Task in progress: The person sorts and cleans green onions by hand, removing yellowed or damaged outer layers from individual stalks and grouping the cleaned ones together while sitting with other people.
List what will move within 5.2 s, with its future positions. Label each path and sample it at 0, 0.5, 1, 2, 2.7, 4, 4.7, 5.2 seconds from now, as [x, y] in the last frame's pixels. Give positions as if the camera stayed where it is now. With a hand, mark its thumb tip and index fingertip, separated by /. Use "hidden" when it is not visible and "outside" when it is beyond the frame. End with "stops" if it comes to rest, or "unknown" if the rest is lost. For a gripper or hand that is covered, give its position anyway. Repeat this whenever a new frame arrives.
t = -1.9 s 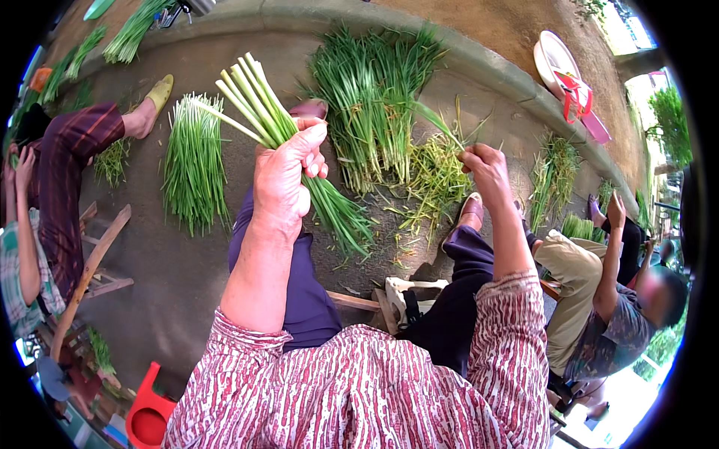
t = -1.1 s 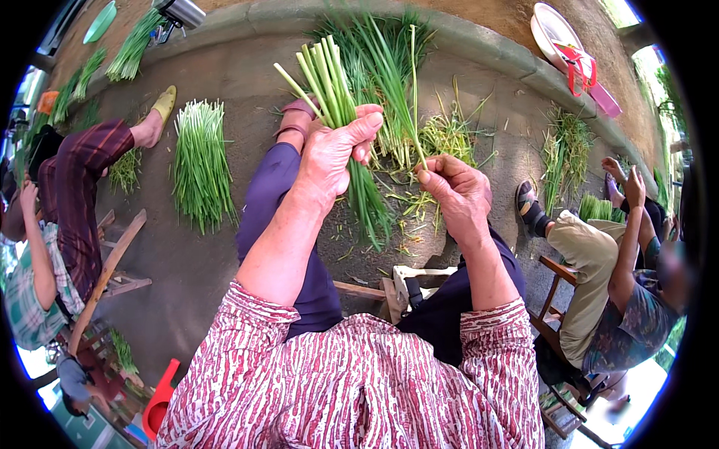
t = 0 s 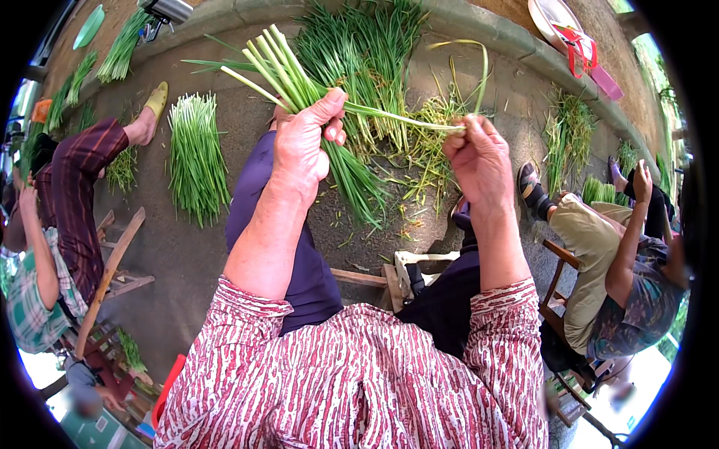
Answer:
bunch of green onions: [317, 126] [311, 134] [333, 141] [313, 136] [322, 126] [312, 158] [302, 206] [294, 193]
single green onion stalk: [354, 109] [336, 101] [360, 111] [338, 105] [350, 110] [338, 134] hidden hidden
left hand: [338, 93]/[335, 91] [316, 83]/[320, 90] [341, 94]/[346, 100] [314, 89]/[309, 94] [347, 96]/[339, 96] [278, 94]/[289, 95] [202, 143]/[219, 135] [184, 142]/[198, 139]
right hand: [474, 120]/[468, 119] [474, 138]/[497, 126] [397, 137]/[395, 137] [469, 143]/[464, 139] [426, 138]/[421, 148] [483, 129]/[481, 128] [469, 186]/[469, 172] [495, 206]/[484, 199]

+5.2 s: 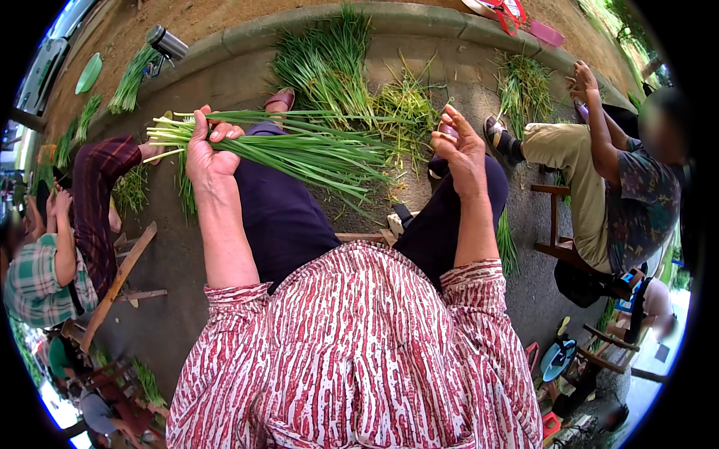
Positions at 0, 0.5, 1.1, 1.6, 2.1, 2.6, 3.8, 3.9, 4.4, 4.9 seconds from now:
bunch of green onions: [275, 148] [272, 149] [251, 147] [236, 152] [241, 153] [251, 166] [249, 161] [253, 159] [226, 147] [224, 144]
left hand: [193, 112]/[203, 111] [190, 113]/[201, 112] [163, 137]/[172, 135] [147, 163]/[155, 158] [149, 155]/[158, 151] [149, 150]/[157, 147] [147, 154]/[154, 153] [149, 151]/[155, 151] [141, 137]/[146, 138] [138, 139]/[141, 140]
right hand: [444, 127]/[434, 127] [409, 152]/[414, 147] [438, 118]/[448, 118] [401, 156]/[409, 166] [418, 128]/[423, 112] [392, 109]/[383, 86] [415, 134]/[405, 126] [411, 134]/[394, 131] [383, 164]/[384, 163] [383, 174]/[386, 176]

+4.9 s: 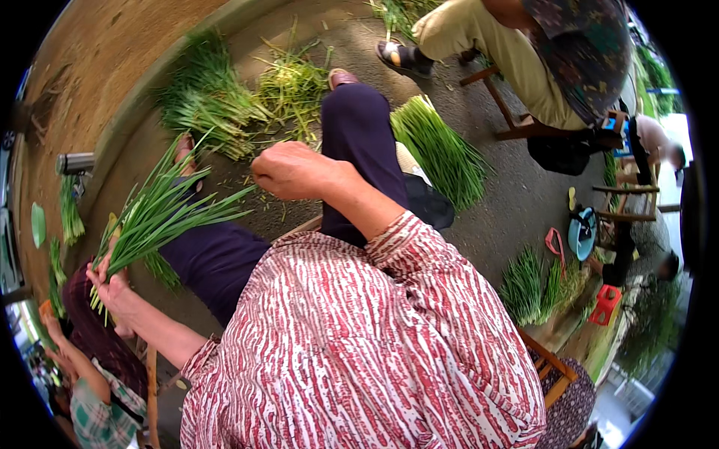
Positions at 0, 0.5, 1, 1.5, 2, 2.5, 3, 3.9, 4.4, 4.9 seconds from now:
bunch of green onions: [152, 222] [152, 220] [153, 219] [157, 220] [165, 222] [162, 235] [161, 236] [161, 233] [159, 227] [160, 224]
right hand: [264, 178]/[272, 177] [265, 154]/[276, 154] [293, 107]/[290, 110] [275, 112]/[269, 90] [230, 125]/[232, 123] [286, 107]/[296, 105] [249, 96]/[249, 91] [259, 124]/[258, 129] [271, 139]/[270, 137] [255, 175]/[248, 174]

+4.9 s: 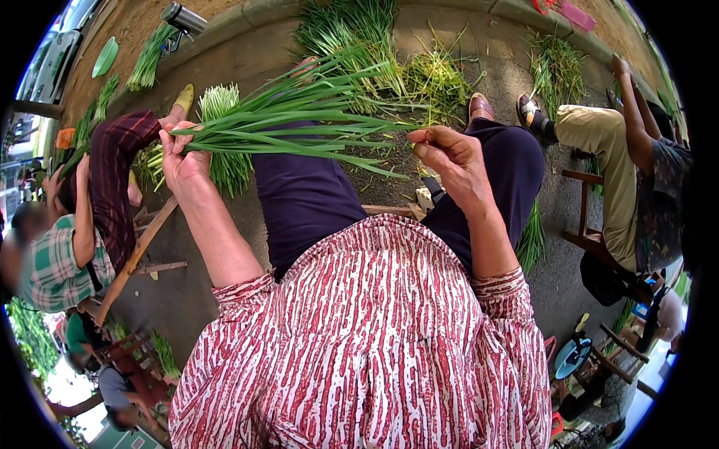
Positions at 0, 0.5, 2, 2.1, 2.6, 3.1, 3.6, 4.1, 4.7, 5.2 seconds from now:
left hand: [158, 128]/[167, 127] [160, 128]/[167, 126] [167, 118]/[174, 120] [169, 118]/[176, 120] [156, 136]/[163, 136] [157, 132]/[164, 134] [158, 131]/[166, 130] [160, 131]/[168, 132] [163, 140]/[168, 140] [161, 137]/[166, 139]
right hand: [420, 147]/[411, 140] [383, 136]/[374, 130] [370, 152]/[377, 148] [374, 149]/[380, 147] [467, 116]/[467, 132] [405, 131]/[395, 128] [391, 130]/[381, 121] [384, 137]/[388, 137] [443, 116]/[452, 124] [446, 128]/[449, 126]

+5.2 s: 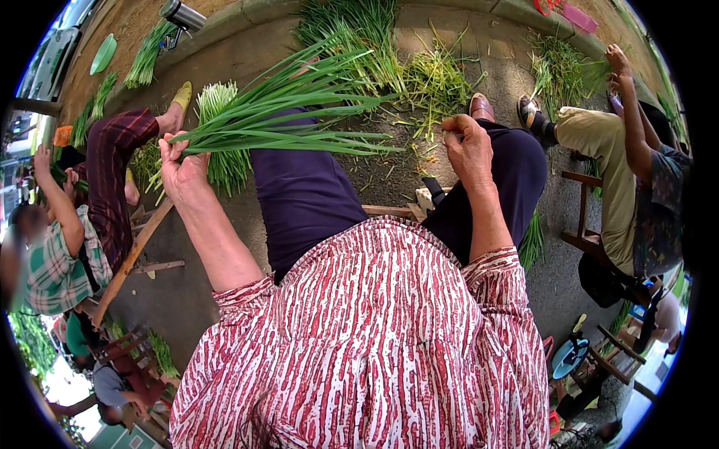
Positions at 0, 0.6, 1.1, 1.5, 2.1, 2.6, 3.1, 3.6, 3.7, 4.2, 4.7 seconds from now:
bunch of green onions: [256, 121] [257, 123] [255, 125] [252, 128] [260, 138] [261, 141] [258, 142] [304, 130] [309, 132] [320, 130] [326, 126]
left hand: [158, 136]/[163, 138] [160, 138]/[165, 137] [157, 134]/[165, 134] [152, 136]/[160, 136] [151, 134]/[159, 136] [151, 134]/[159, 136] [153, 134]/[163, 133] [312, 102]/[315, 102] [323, 105]/[327, 103] [349, 126]/[347, 112] [351, 125]/[357, 121]
right hand: [448, 130]/[450, 127] [403, 151]/[396, 160] [408, 152]/[409, 154] [442, 125]/[436, 137] [448, 115]/[425, 110] [442, 118]/[421, 120] [446, 118]/[438, 128] [358, 147]/[358, 126] [362, 146]/[363, 135] [370, 150]/[373, 144] [372, 152]/[373, 145]

